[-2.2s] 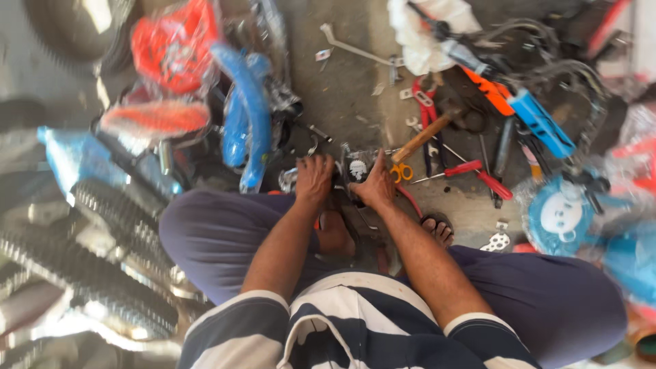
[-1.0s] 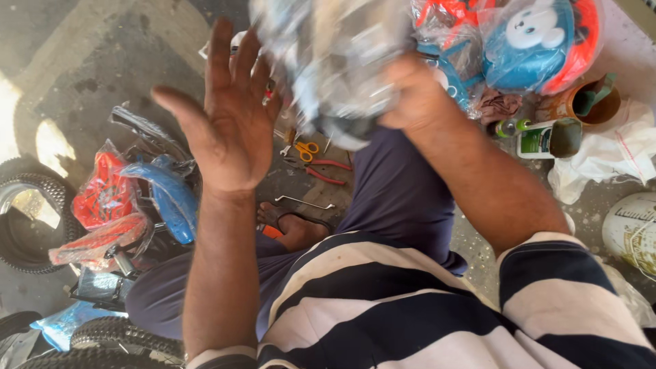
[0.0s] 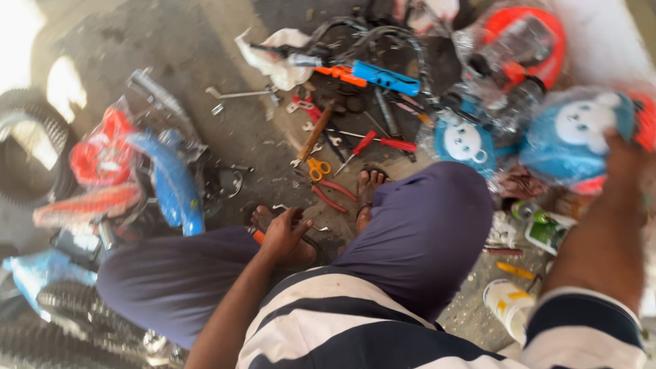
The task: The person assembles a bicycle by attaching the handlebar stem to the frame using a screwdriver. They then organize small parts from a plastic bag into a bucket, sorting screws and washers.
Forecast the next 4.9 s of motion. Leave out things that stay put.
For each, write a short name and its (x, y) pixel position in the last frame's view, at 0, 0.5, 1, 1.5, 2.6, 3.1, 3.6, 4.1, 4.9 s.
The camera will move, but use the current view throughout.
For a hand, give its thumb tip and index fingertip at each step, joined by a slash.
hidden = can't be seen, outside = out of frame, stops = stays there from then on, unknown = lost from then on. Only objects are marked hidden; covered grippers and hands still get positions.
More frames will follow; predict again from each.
blue plastic basket in clear wrap: (574, 135) (626, 101) (283, 178) hidden (303, 183) (301, 191) (282, 185) (281, 188) (264, 199)
orange plastic basket in clear wrap: (638, 128) (502, 124) (276, 118) (274, 163) (415, 123) (405, 152) stops
white plastic bag: (279, 57) (279, 57) (279, 57) (279, 57) (279, 57) (279, 57) (279, 57) (279, 57) (273, 128)
left hand: (311, 223)/(301, 210) (325, 208)/(318, 193) (245, 167)/(239, 149) (247, 165)/(249, 168) (268, 189)/(261, 180) (273, 192)/(258, 183) (273, 155)/(255, 141) (277, 165)/(264, 151) (257, 155)/(247, 142)
right hand: (598, 127)/(628, 123) (620, 103)/(624, 91) (327, 178)/(320, 161) (301, 208)/(301, 193) (419, 159)/(422, 128) (341, 206)/(334, 180) (327, 138)/(327, 115) (310, 107)/(302, 86) (306, 140)/(302, 123)

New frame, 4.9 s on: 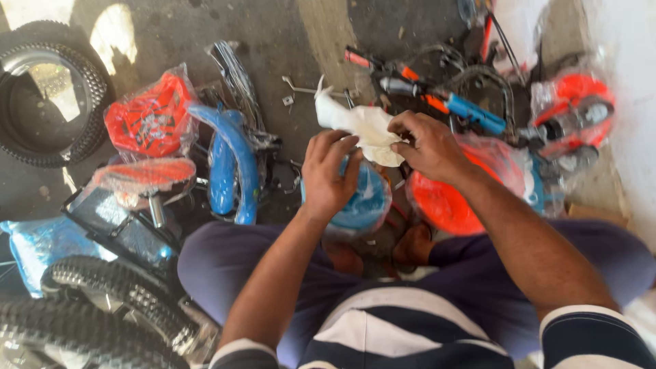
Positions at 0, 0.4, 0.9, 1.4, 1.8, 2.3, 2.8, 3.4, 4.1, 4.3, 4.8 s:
white plastic bag: (364, 128) (385, 211) (376, 216) (371, 208) (375, 202) (373, 197) (378, 193) (364, 174) (391, 161) (394, 176) (373, 186)
left hand: (360, 153)/(355, 138) (401, 199)/(402, 186) (389, 210)/(385, 202) (390, 215)/(380, 206) (382, 203)/(375, 199) (368, 180)/(367, 184) (392, 205)/(373, 171) (327, 166)/(325, 149) (374, 188)/(375, 181) (383, 193)/(386, 188) (354, 179)/(352, 174)
right hand: (393, 147)/(395, 129) (414, 201)/(410, 191) (399, 210)/(397, 197) (396, 200)/(396, 191) (393, 203)/(397, 192) (407, 200)/(398, 185) (402, 203)/(401, 196) (413, 202)/(413, 193) (406, 179)/(397, 179) (401, 188)/(395, 185) (412, 200)/(423, 203)

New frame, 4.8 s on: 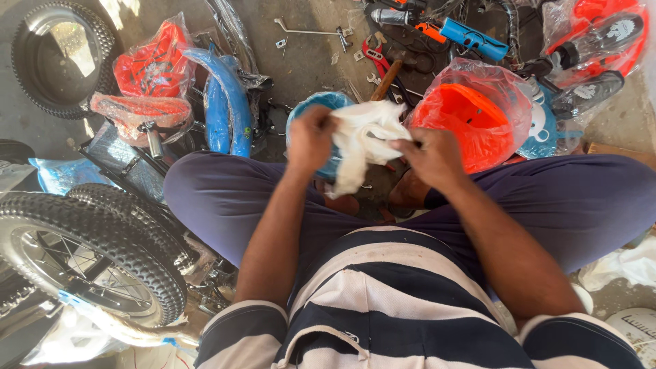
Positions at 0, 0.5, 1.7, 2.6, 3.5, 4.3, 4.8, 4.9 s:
white plastic bag: (363, 137) (368, 149) (382, 144) (366, 147) (377, 68) outside (233, 8) (232, 9)
left hand: (336, 121)/(333, 117) (347, 134)/(345, 127) (353, 151)/(363, 126) (392, 190)/(416, 167) (305, 81)/(316, 77) (235, 48)/(215, 4) (171, 22)/(175, 2) (157, 26)/(171, 7)
right hand: (397, 145)/(409, 149) (385, 164)/(397, 144) (371, 184)/(369, 164) (361, 149)/(375, 134) (364, 65)/(352, 64) (341, 69)/(350, 73) (361, 66)/(361, 63) (357, 55)/(355, 52)

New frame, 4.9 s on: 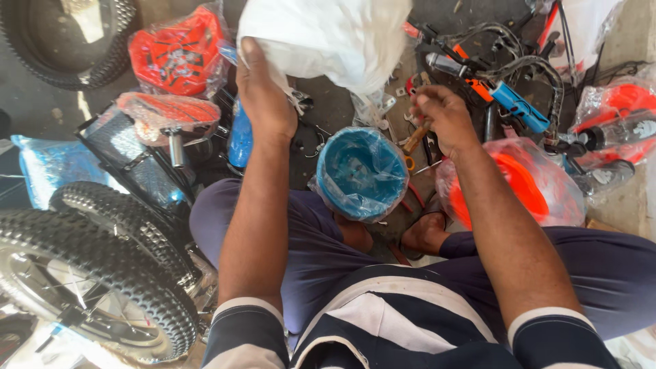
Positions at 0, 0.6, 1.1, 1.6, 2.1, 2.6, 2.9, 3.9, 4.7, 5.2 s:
blue plastic basket in clear wrap: (361, 174) (361, 174) (361, 174) (361, 174) (361, 174) (361, 174) (361, 174) (361, 174) (369, 174) (388, 168)
white plastic bag: (326, 39) (391, 112) (481, 184) (468, 170) (411, 237) (400, 259) (394, 225) (525, 191) (635, 191) outside
left hand: (247, 43)/(261, 22) (288, 57)/(290, 50) (376, 130)/(380, 125) (406, 169)/(414, 152) (471, 282)/(499, 271) (466, 298)/(493, 293) (412, 196)/(413, 185) (462, 274)/(487, 253) (338, 136)/(340, 134) (357, 139)/(357, 124)
right hand: (422, 98)/(418, 92) (422, 92)/(427, 70) (464, 118)/(467, 109) (417, 171)/(415, 155) (390, 231)/(383, 222) (395, 238)/(388, 231) (438, 233)/(429, 229) (495, 196)/(501, 157) (617, 132)/(639, 108) (433, 177)/(458, 133)

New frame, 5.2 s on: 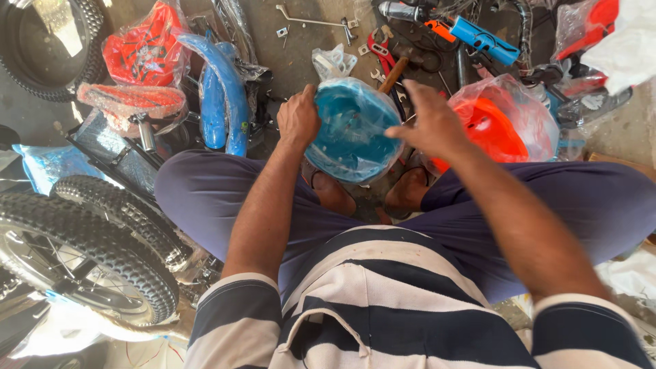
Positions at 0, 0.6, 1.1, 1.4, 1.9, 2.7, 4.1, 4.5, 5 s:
blue plastic basket in clear wrap: (352, 131) (357, 128) (376, 134) (370, 144) (382, 155) (373, 156) (377, 176) (372, 181) (367, 177)
left hand: (316, 106)/(313, 91) (372, 165)/(370, 130) (383, 201)/(389, 188) (374, 174)/(382, 151) (361, 118)/(361, 100) (342, 131)/(350, 113) (340, 166)/(355, 134) (340, 162)/(352, 143) (328, 151)/(342, 141)
right hand: (390, 131)/(408, 82) (389, 113)/(400, 104) (400, 107)/(412, 101) (392, 112)/(402, 103) (408, 93)/(408, 78) (404, 209)/(395, 206) (435, 247)/(421, 237) (412, 244)/(394, 236) (379, 94)/(380, 81)

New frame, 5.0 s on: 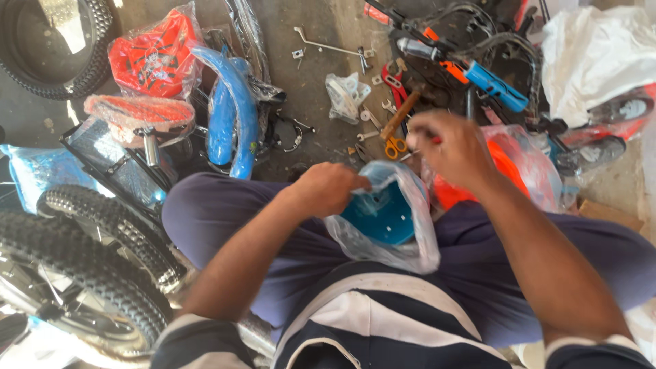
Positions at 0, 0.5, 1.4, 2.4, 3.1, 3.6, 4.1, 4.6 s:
small clear bag of brackets and screws: (346, 96) (349, 88) (361, 123) (357, 131) (361, 127) (354, 140) (345, 117) (351, 126)
left hand: (351, 190)/(365, 180) (337, 115)/(332, 108) (357, 124)/(357, 103) (330, 105)/(331, 105) (336, 111)/(339, 106) (354, 133)/(349, 123) (352, 126)/(349, 125) (350, 124)/(344, 116)
right hand: (411, 142)/(412, 128) (355, 104)/(362, 95) (394, 119)/(382, 124) (395, 125)/(401, 126) (398, 116)/(398, 123) (365, 123)/(363, 113) (345, 139)/(348, 126) (350, 130)/(360, 133)

